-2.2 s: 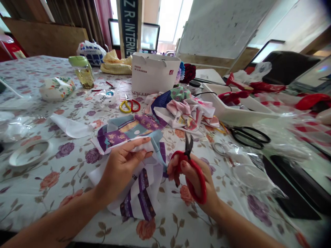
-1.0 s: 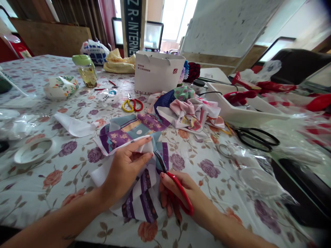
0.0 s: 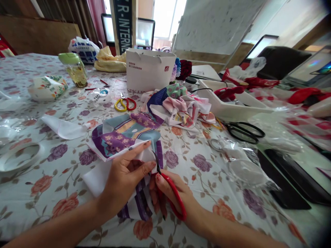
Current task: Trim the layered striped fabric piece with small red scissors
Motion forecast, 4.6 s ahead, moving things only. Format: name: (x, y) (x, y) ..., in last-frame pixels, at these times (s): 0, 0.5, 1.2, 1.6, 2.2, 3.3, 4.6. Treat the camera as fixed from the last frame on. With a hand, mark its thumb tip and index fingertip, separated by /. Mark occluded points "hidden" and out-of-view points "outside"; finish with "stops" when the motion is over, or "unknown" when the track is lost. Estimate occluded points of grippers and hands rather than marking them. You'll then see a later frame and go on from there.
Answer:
small red-handled scissors: (165, 183) (165, 184) (167, 183) (167, 184) (167, 185) (167, 185) (173, 182)
left hand: (156, 161)/(150, 141) (155, 161)/(147, 141) (156, 162)/(148, 142) (157, 163)/(145, 142) (157, 164)/(145, 142) (157, 163)/(148, 141) (164, 139)/(168, 134)
right hand: (154, 173)/(155, 194) (154, 174)/(157, 196) (156, 174)/(158, 197) (156, 175)/(160, 195) (159, 177)/(165, 193) (158, 176)/(164, 193) (158, 185)/(174, 188)

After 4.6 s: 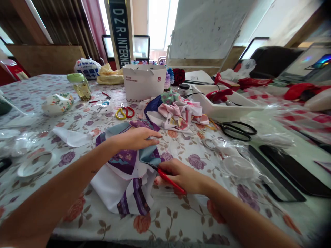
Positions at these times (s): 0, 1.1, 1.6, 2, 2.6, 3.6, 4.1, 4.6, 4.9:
purple, blue and white striped fabric: (128, 164) (126, 168) (125, 169) stops
left hand: (158, 141)/(163, 137) (143, 137)/(141, 141) (141, 166)/(125, 161) (137, 147)/(135, 144) (135, 149)/(131, 138) (139, 157)/(140, 154) (140, 156)/(140, 157) (144, 165)/(146, 160) (144, 163)/(144, 159)
right hand: (152, 180)/(168, 183) (152, 177)/(167, 180) (150, 179)/(167, 181) (149, 174)/(166, 176) (148, 176)/(163, 181) (150, 173)/(166, 182) (147, 179)/(163, 184) stops

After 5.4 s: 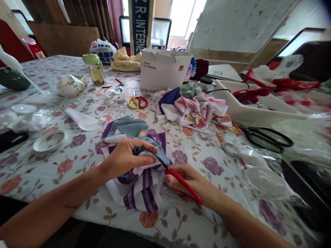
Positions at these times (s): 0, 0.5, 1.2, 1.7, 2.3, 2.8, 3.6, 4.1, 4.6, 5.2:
left hand: (158, 160)/(157, 153) (160, 162)/(159, 154) (160, 160)/(159, 151) (160, 161)/(158, 151) (160, 160)/(159, 151) (160, 160)/(158, 150) (156, 158)/(155, 146) stops
right hand: (161, 182)/(178, 187) (160, 182)/(177, 187) (160, 179)/(180, 186) (161, 176)/(180, 188) (162, 175)/(180, 187) (163, 174)/(179, 186) (163, 178)/(179, 186) (164, 176)/(177, 187) (162, 179)/(178, 187) (161, 180)/(179, 187)

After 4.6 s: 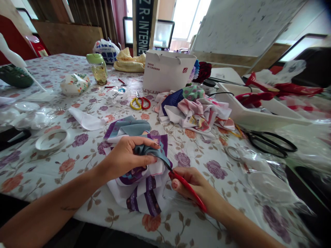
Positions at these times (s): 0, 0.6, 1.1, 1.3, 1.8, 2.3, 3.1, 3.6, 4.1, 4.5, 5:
left hand: (159, 159)/(158, 148) (159, 160)/(159, 149) (160, 160)/(159, 149) (157, 157)/(156, 146) (159, 160)/(159, 148) (159, 162)/(159, 149) (157, 163)/(158, 151) (157, 164)/(158, 150) (159, 161)/(159, 146) (159, 163)/(159, 149) (158, 167)/(159, 152)
right hand: (166, 182)/(182, 191) (166, 183)/(184, 191) (166, 181)/(184, 189) (166, 180)/(183, 189) (164, 183)/(182, 189) (168, 182)/(182, 190) (164, 187)/(182, 191) (165, 185)/(182, 191) (166, 183)/(184, 190) (167, 187)/(184, 190) (166, 189)/(185, 192)

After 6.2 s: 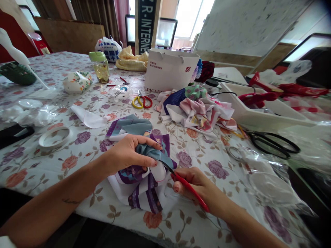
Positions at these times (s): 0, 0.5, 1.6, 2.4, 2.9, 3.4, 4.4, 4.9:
small red-handled scissors: (186, 184) (188, 182) (186, 185) (192, 179) (189, 180) (186, 180) (185, 182) (185, 182)
left hand: (159, 164)/(161, 150) (161, 162)/(161, 147) (160, 166)/(162, 151) (161, 164)/(161, 141) (159, 152)/(163, 143) (162, 159)/(161, 142) stops
right hand: (167, 184)/(186, 191) (170, 185)/(188, 188) (169, 189)/(188, 192) (174, 181)/(189, 187) (171, 183)/(189, 187) (171, 180)/(185, 187) (171, 180)/(183, 189) (173, 180)/(185, 190)

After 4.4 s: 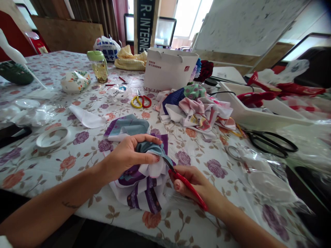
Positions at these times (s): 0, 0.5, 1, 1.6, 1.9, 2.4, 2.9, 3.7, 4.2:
right hand: (169, 180)/(182, 189) (172, 180)/(183, 189) (171, 180)/(184, 190) (167, 186)/(183, 189) (166, 186)/(181, 189) (166, 183)/(183, 190) (169, 179)/(183, 189) (168, 180)/(182, 188) (168, 183)/(181, 189)

